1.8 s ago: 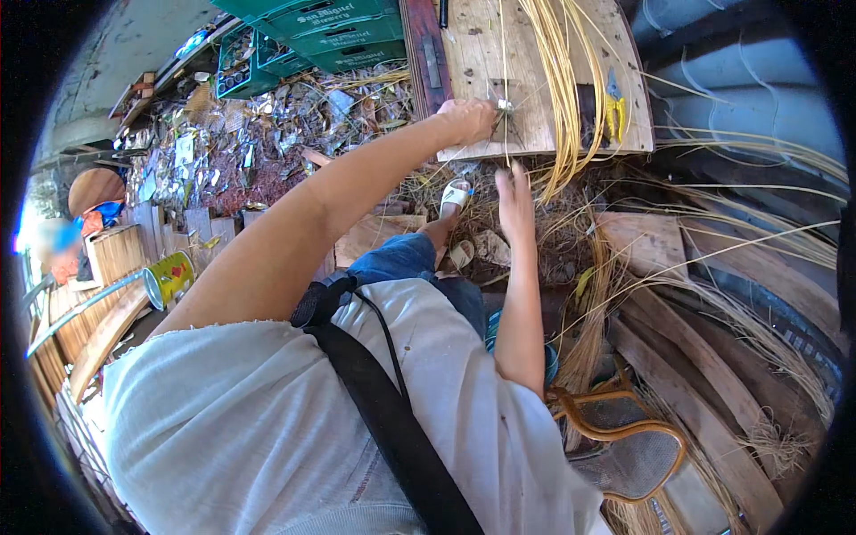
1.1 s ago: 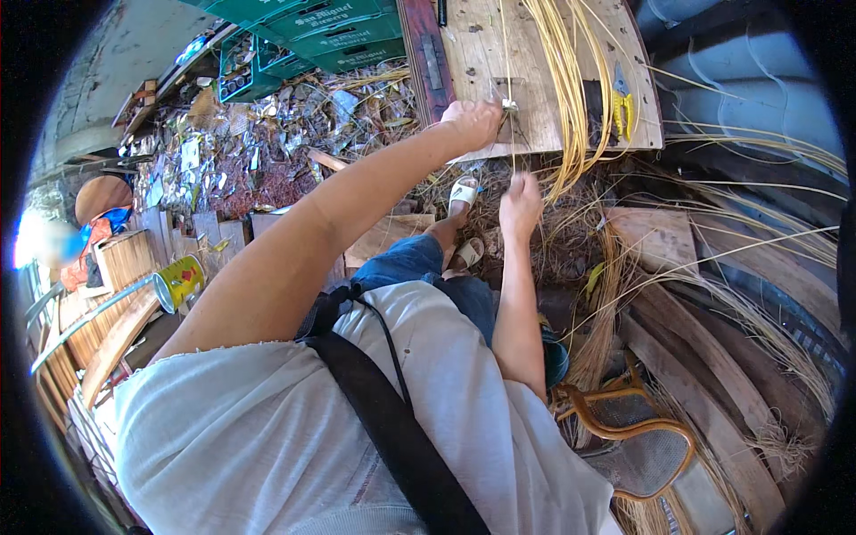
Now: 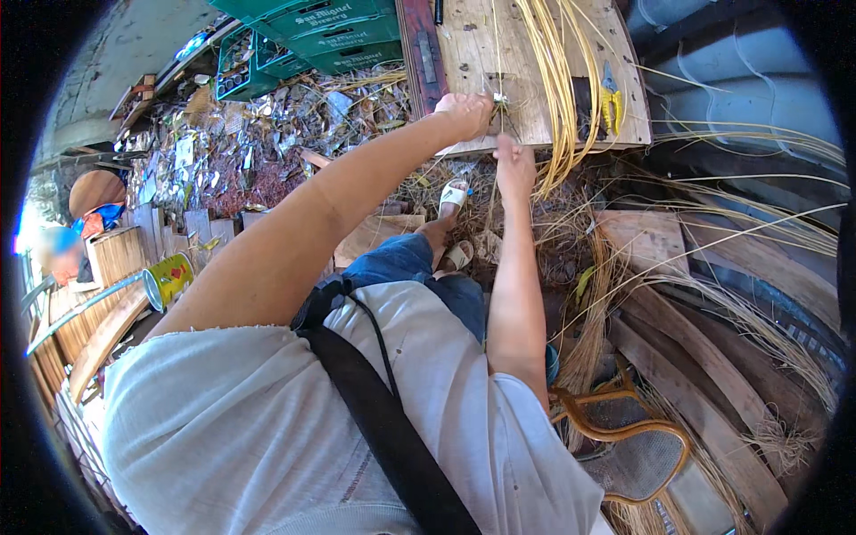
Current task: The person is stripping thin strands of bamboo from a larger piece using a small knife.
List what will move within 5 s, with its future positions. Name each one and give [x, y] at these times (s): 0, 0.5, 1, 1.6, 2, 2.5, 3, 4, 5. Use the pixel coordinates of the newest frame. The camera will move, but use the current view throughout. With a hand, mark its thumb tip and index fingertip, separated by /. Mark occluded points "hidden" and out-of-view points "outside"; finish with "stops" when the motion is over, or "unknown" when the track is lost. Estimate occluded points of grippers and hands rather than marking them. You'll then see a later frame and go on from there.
small knife: [492, 104] [493, 102] [491, 102] [494, 105] [492, 95] [463, 103] [428, 115] [452, 110] [478, 87]
thin bamboo strip: [502, 134] [505, 127] [501, 132] [503, 230] [506, 255] [568, 339] [762, 375] hidden hidden
left hand: [486, 113]/[481, 103] [483, 114]/[478, 108] [482, 108]/[475, 104] [482, 115]/[476, 105] [484, 101]/[478, 94] [467, 91]/[464, 85] [433, 128]/[428, 131] [464, 117]/[452, 121] [496, 90]/[497, 97]
right hand: [505, 141]/[507, 147] [501, 138]/[502, 141] [495, 140]/[490, 141] [503, 386]/[505, 380] [528, 464]/[528, 456] [576, 503]/[576, 496] unknown

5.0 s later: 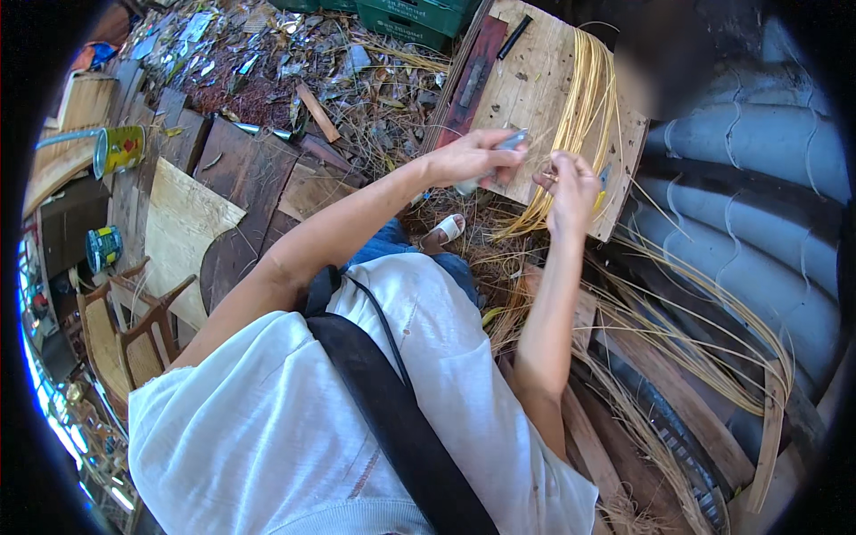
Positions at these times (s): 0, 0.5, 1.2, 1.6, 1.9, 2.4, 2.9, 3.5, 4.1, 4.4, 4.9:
small knife: [508, 143] outside [545, 144] [543, 146] [542, 142] [532, 90] [517, 110] [494, 130] [499, 153] [500, 151] [501, 146]
bundle of yellow bamboo strips: [579, 114] [579, 114] [581, 139] [587, 140] [580, 136] [576, 135] [573, 144] stops
thin bamboo strip: hidden hidden hidden hidden hidden [545, 125] [530, 132] [517, 135] [494, 176] [496, 174] [456, 224]
left hand: [521, 155]/[517, 159] [157, 5]/outside [556, 161]/[539, 161] [559, 159]/[556, 160] [557, 158]/[552, 157] [544, 94]/[544, 99] [533, 117]/[532, 122] [499, 132]/[479, 136] [491, 155]/[485, 149] [493, 153]/[488, 144] [494, 151]/[489, 141]
right hand: [558, 149]/[551, 152] [367, 178]/[397, 136] [519, 219]/[519, 225] [541, 216]/[538, 216] [531, 213]/[534, 214] [537, 224]/[542, 227] [534, 184]/[527, 175] [514, 158]/[513, 162] [490, 184]/[488, 189] [488, 181]/[484, 187] [386, 364]/[393, 360]

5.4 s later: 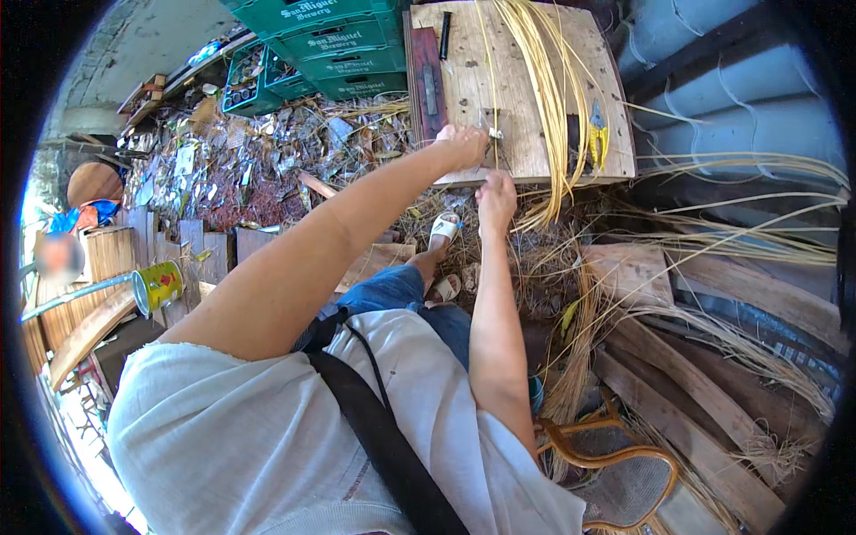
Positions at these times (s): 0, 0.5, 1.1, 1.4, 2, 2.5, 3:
thin bamboo strip: [498, 166] [495, 242] [503, 174] [496, 250] [500, 168] [486, 363] [566, 396]
left hand: [482, 142]/[476, 140] [481, 142]/[476, 137] [487, 147]/[479, 142] [481, 145]/[473, 142] [489, 152]/[478, 140] [492, 144]/[485, 140] [508, 140]/[503, 124]
right hand: [493, 173]/[485, 178] [479, 398]/[478, 398] [502, 189]/[497, 190] [484, 402]/[484, 400] [500, 172]/[494, 177] [486, 457]/[490, 454] [620, 488]/[622, 484]

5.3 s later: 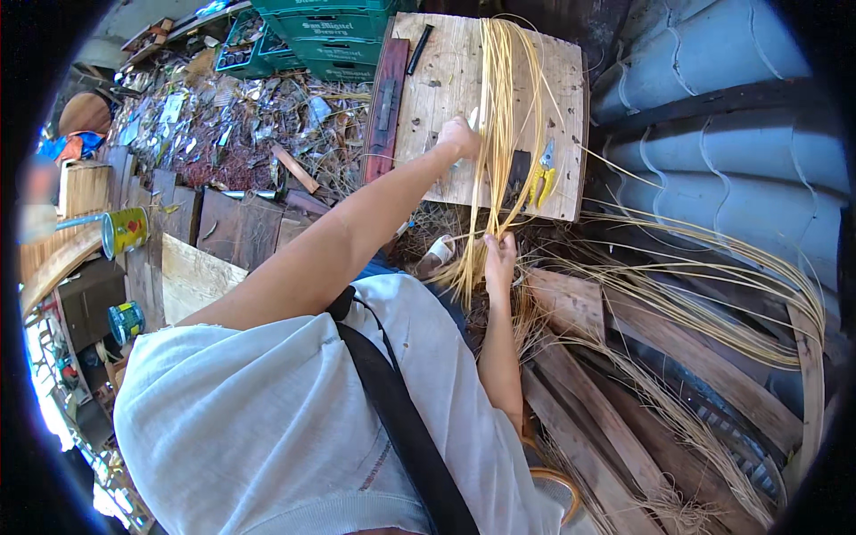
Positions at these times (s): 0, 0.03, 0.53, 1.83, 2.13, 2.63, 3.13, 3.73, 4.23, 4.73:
small knife: [471, 126] [471, 124] [473, 130] [404, 92] [384, 102] [417, 104] [437, 49] [433, 159] stops
bundle of yellow bamboo strips: [499, 123] [499, 122] [507, 118] [512, 121] [520, 132] stops
thin bamboo strip: [479, 167] [479, 166] hidden [435, 71] [427, 73] [440, 109] [449, 125] [446, 170] stops
left hand: [473, 134]/[462, 134] [470, 133]/[460, 132] [490, 133]/[495, 138] [434, 72]/[435, 78] [412, 69]/[427, 76] [446, 93]/[453, 102] [461, 42]/[446, 54] [429, 162]/[421, 161] [431, 169]/[428, 160] [432, 169]/[429, 159]
right hand: [485, 233]/[489, 236] [487, 233]/[490, 236] [483, 221]/[514, 212] [483, 196]/[496, 183] [437, 167]/[453, 162] [466, 206]/[480, 200] [446, 158]/[445, 165] [443, 180]/[442, 189] stops

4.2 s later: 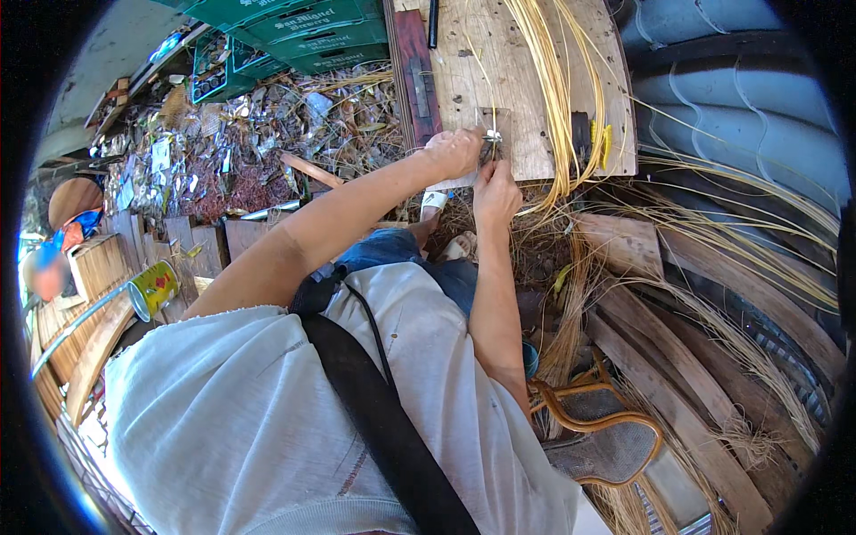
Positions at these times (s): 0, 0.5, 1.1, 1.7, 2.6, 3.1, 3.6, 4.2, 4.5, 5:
thin bamboo strip: [495, 150] [494, 149] [491, 219] [492, 164] [494, 183] [491, 227] [494, 162] [483, 222] [499, 160] [484, 233]
right hand: [490, 165]/[495, 171] [494, 158]/[498, 164] [478, 343]/[479, 344] [494, 174]/[493, 175] [490, 204]/[494, 193] [477, 367]/[476, 365] [491, 173]/[489, 180] [487, 337]/[496, 326] [500, 171]/[495, 175] [482, 371]/[483, 372]

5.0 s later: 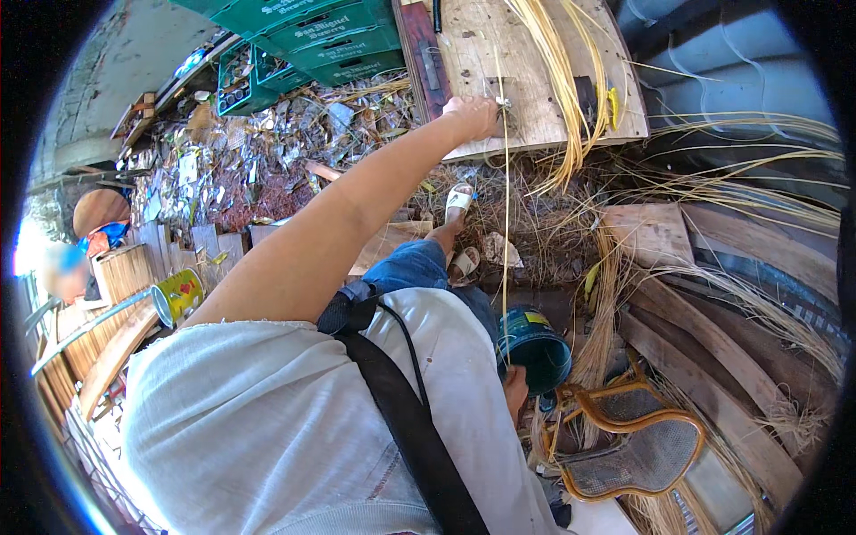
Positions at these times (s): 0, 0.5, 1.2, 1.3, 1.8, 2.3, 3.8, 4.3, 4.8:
small knife: [496, 107] [496, 109] [598, 283] [604, 240] [348, 136] hidden [536, 11] [570, 135] [555, 84]
yellow-handled shears: [611, 107] [611, 107] [611, 107] [611, 107] [611, 107] [611, 107] [611, 107] [602, 95] [674, 160]
bundle of yellow bamboo strips: [560, 72] [560, 72] [560, 72] [560, 72] [560, 72] [560, 72] [561, 52] stops
thin bamboo strip: [507, 221] [508, 149] [629, 337] [661, 340] [794, 347] [743, 263] hidden hidden hidden
left hand: [489, 116]/[483, 112] [489, 121]/[480, 114] [601, 325]/[592, 315] [604, 283]/[587, 277] [356, 159]/[346, 159] [529, 230]/[527, 221] [562, 17]/[562, 25] [589, 145]/[590, 144] [582, 65]/[582, 69]
right hand: [510, 367]/[511, 369] [514, 157]/[509, 159] [639, 358]/[652, 344] [701, 384]/[711, 375] unknown

